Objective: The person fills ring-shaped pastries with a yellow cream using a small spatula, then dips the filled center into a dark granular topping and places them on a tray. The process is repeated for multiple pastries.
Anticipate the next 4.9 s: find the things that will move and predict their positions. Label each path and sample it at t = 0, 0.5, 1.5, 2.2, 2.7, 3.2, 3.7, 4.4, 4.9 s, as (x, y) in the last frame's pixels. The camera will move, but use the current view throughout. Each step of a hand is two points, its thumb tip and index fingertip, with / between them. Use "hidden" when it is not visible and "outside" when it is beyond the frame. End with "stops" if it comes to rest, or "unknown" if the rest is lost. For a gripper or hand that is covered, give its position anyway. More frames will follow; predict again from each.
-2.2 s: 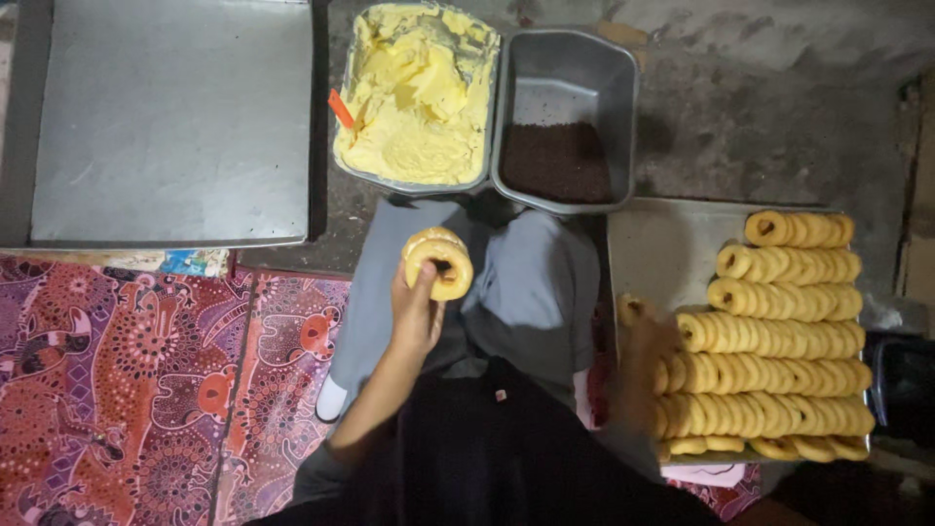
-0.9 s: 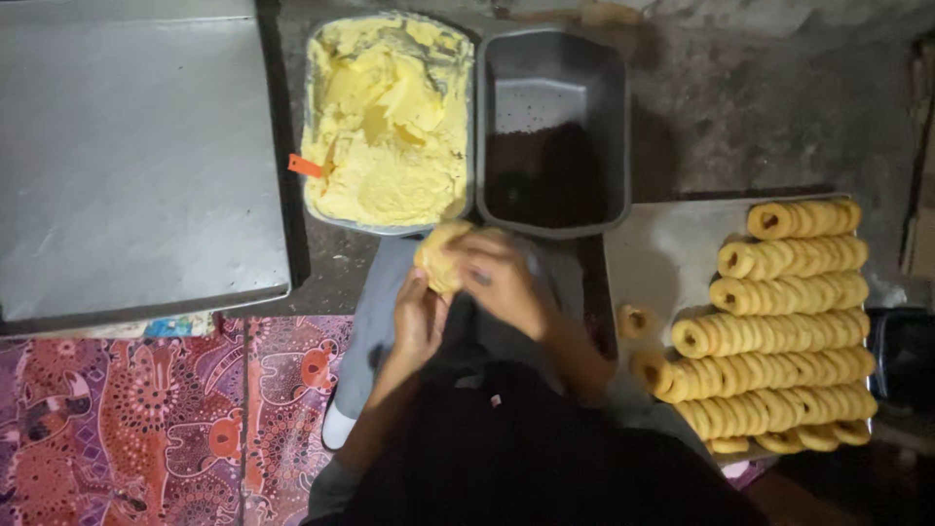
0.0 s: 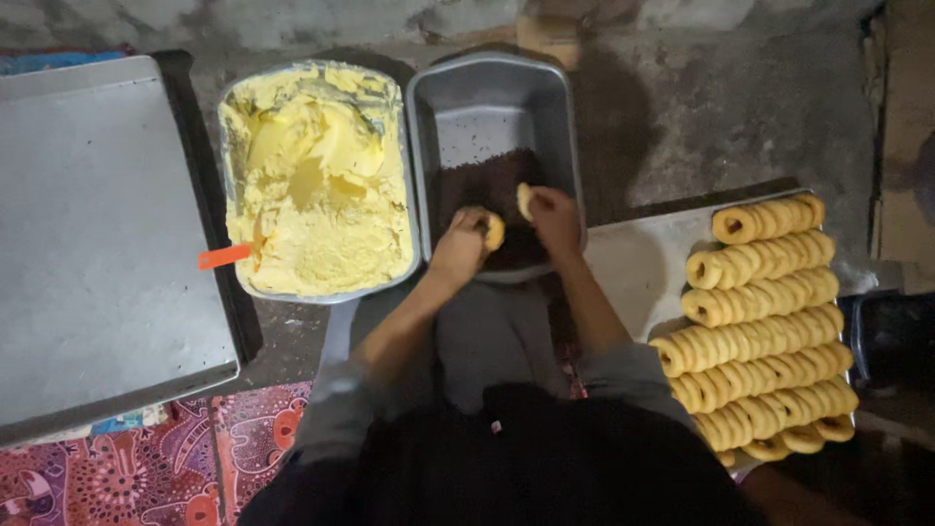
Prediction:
orange-handled spatula: (229, 256) (229, 256) (229, 256) (229, 256) (229, 256) (229, 256) (267, 217) (313, 169) (347, 204)
ring pastry: (492, 231) (478, 210) (580, 257) stops
ring pastry: (526, 202) (493, 201) (582, 251) stops
ring pastry: hidden hidden hidden (497, 300) (344, 347) (282, 362) (309, 386) (403, 345) (386, 349)
ring pastry: hidden hidden hidden (516, 300) (370, 344) (278, 366) (292, 384) (381, 340) (367, 348)
left hand: (482, 237)/(481, 226) (470, 213)/(488, 203) (408, 301)/(402, 282) (459, 315)/(455, 283) (309, 340)/(338, 311) (275, 369)/(298, 344) (288, 383)/(296, 361) (382, 339)/(393, 322) (362, 351)/(354, 307)
right hand: (533, 203)/(528, 195) (518, 214)/(530, 193) (626, 259)/(644, 255) (512, 318)/(524, 296) (374, 331)/(383, 309) (279, 407)/(258, 391) (265, 231)/(267, 216) (351, 150)/(333, 153) (375, 190)/(364, 182)

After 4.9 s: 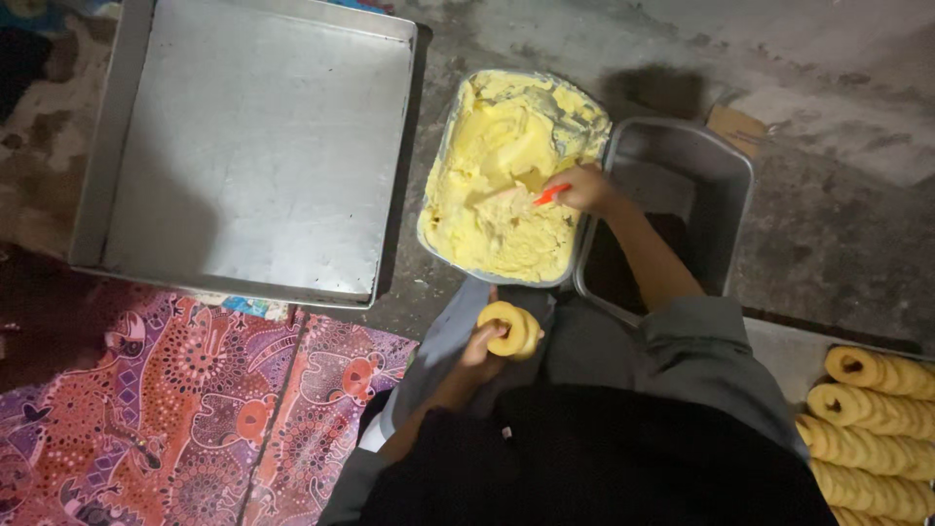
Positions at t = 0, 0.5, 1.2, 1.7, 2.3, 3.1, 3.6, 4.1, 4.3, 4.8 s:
orange-handled spatula: (532, 200) (587, 186) (546, 245) (511, 240) (503, 219) (447, 169) stops
ring pastry: (519, 335) (519, 344) (511, 371) (510, 367) (515, 367) (454, 301) (445, 286) (458, 276) (449, 270) (463, 264)
ring pastry: (501, 327) (502, 334) (492, 363) (489, 359) (496, 359) (468, 295) (525, 334) (507, 202) (462, 259) (523, 204)
left hand: (503, 327)/(499, 289) (505, 335)/(512, 296) (496, 361)/(511, 325) (493, 359)/(511, 333) (498, 357)/(517, 334) (429, 284)/(454, 276) (417, 282)/(445, 268) (429, 273)/(452, 263) (429, 262)/(453, 254) (436, 263)/(457, 251)
right hand: (558, 198)/(549, 189) (632, 225)/(627, 215) (571, 294)/(566, 276) (537, 295)/(525, 264) (520, 223)/(514, 206) (470, 325)/(469, 267) (514, 338)/(521, 291) (503, 230)/(497, 214) (486, 260)/(475, 243) (499, 238)/(492, 225)

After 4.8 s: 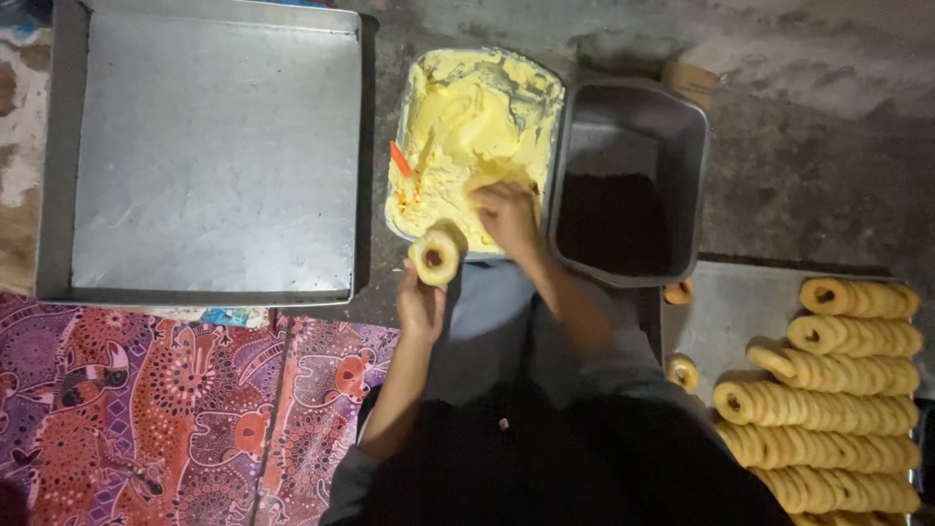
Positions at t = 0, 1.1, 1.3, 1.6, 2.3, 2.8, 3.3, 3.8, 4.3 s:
ring pastry: (434, 259) (566, 241) (594, 193) (603, 209) (753, 297) (696, 294) stops
ring pastry: (484, 191) (619, 230) (633, 231) (648, 206) (756, 292) (699, 289) stops
ring pastry: hidden hidden hidden hidden hidden hidden hidden (728, 367) (573, 309)
ring pastry: hidden hidden hidden hidden hidden hidden hidden (710, 358) (595, 294)
left hand: (407, 261)/(427, 246) (552, 241)/(552, 242) (590, 206)/(587, 199) (585, 211)/(594, 210) (615, 226)/(613, 197) (618, 232)/(615, 196) (635, 316)/(640, 300) (573, 310)/(580, 305) (565, 317)/(562, 290)
right hand: (465, 227)/(456, 216) (615, 227)/(617, 219) (653, 236)/(645, 227) (653, 223)/(656, 212) (752, 288)/(755, 290) (752, 354)/(798, 342) (742, 343)/(761, 342) (710, 350)/(722, 349) (603, 314)/(608, 279)

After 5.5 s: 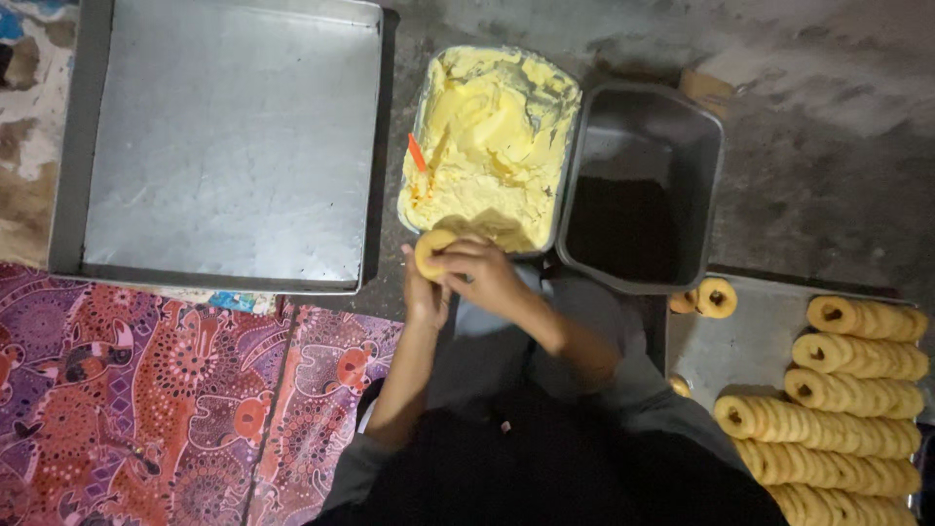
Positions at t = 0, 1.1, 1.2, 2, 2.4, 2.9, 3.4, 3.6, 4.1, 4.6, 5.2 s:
ring pastry: (430, 259) (600, 236) (618, 225) (676, 234) (767, 297) (749, 305) stops
ring pastry: (438, 251) (644, 234) (650, 232) (682, 229) (771, 293) (752, 302) stops
ring pastry: hidden hidden hidden hidden hidden (859, 314) (744, 264) (603, 267) (442, 277) (433, 257) (428, 266)
ring pastry: (830, 314) (830, 314) (830, 314) (830, 314) (830, 314) (835, 315) (718, 264) (641, 280) (470, 227) (478, 195) (432, 248)
left hand: (404, 246)/(435, 236) (593, 229)/(593, 225) (611, 234)/(611, 225) (625, 222)/(624, 213) (629, 227)/(636, 208) (639, 217)/(645, 202) (663, 254)/(653, 226) (597, 252)/(606, 237) (424, 271)/(435, 262) (409, 264)/(426, 246) (407, 262)/(425, 245)
right hand: (460, 252)/(454, 235) (642, 240)/(647, 228) (661, 236)/(663, 230) (715, 242)/(700, 226) (783, 290)/(778, 287) (838, 304)/(899, 306) (719, 275)/(733, 261) (646, 271)/(644, 254) (477, 236)/(473, 216) (465, 224)/(456, 211) (447, 257)/(436, 242)

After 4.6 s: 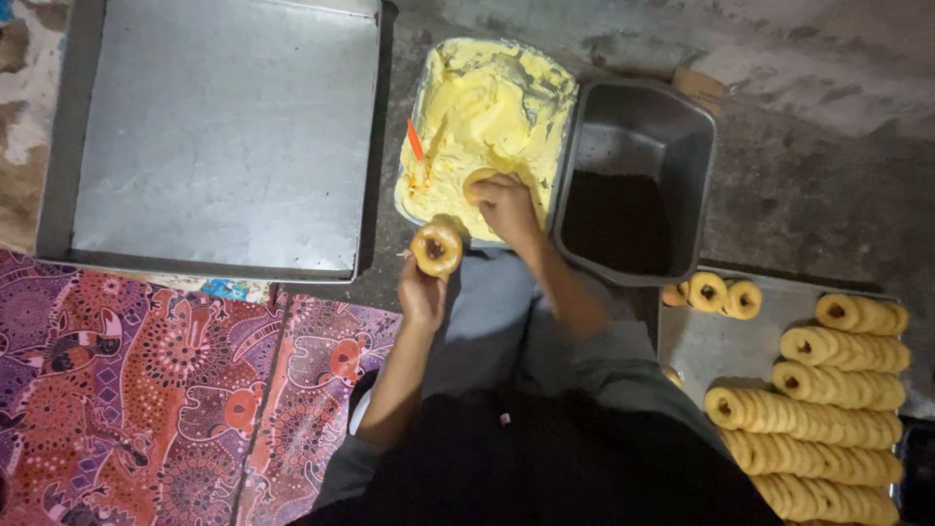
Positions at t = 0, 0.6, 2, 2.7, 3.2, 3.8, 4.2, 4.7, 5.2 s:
ring pastry: (435, 248) (430, 257) (586, 245) (621, 223) (710, 274) (680, 331) stops
ring pastry: (481, 186) (437, 237) (638, 218) (668, 208) (718, 268) (683, 326) stops
ring pastry: hidden hidden hidden hidden hidden hidden hidden (704, 380) (487, 303)
ring pastry: hidden hidden hidden hidden hidden hidden hidden (740, 401) (557, 265)
left hand: (411, 255)/(428, 238) (409, 252)/(428, 236) (565, 246)/(573, 245) (598, 220)/(609, 223) (618, 226)/(612, 197) (578, 268)/(577, 239) (570, 274)/(566, 245) (585, 309)/(584, 284) (467, 270)/(501, 274)
right hand: (468, 214)/(459, 201) (450, 246)/(440, 230) (615, 239)/(621, 222) (656, 229)/(670, 217) (712, 282)/(711, 268) (679, 324)/(691, 321) (686, 382)/(702, 377) (700, 370)/(719, 368) (564, 279)/(564, 258)

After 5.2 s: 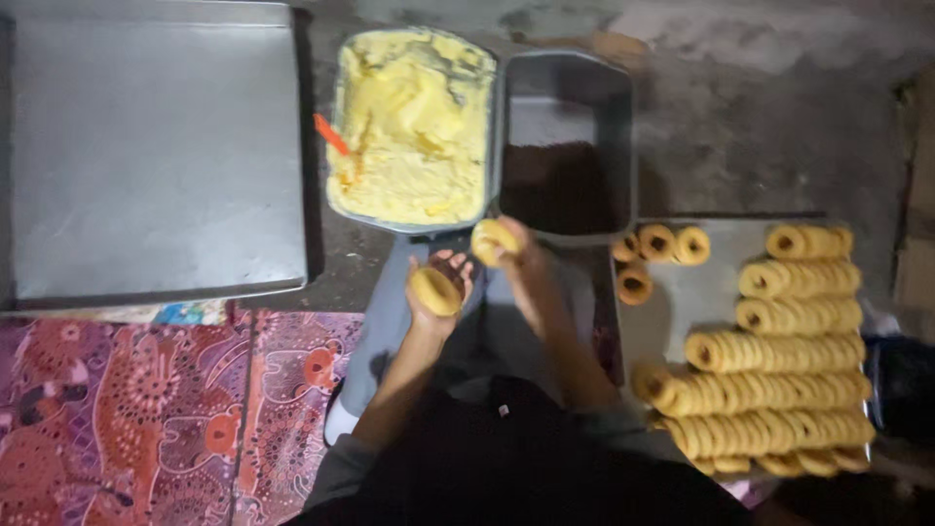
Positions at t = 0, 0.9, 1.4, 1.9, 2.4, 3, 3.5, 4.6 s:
ring pastry: (435, 291) (376, 246) (388, 236) (395, 235) (468, 210) (536, 194) (589, 213) (665, 280)
ring pastry: (494, 241) (376, 230) (430, 181) (401, 220) (492, 209) (586, 187) (594, 208) (668, 275)
left hand: (409, 261)/(443, 259) (349, 238)/(376, 224) (359, 236)/(376, 218) (373, 233)/(392, 218) (452, 220)/(465, 211) (525, 191)/(533, 192) (547, 201)/(537, 189) (558, 230)/(556, 216)
right hand: (503, 253)/(501, 233) (400, 235)/(388, 217) (414, 213)/(410, 200) (418, 236)/(410, 218) (505, 231)/(503, 213) (594, 196)/(593, 182) (617, 215)/(605, 206) (691, 323)/(720, 322)

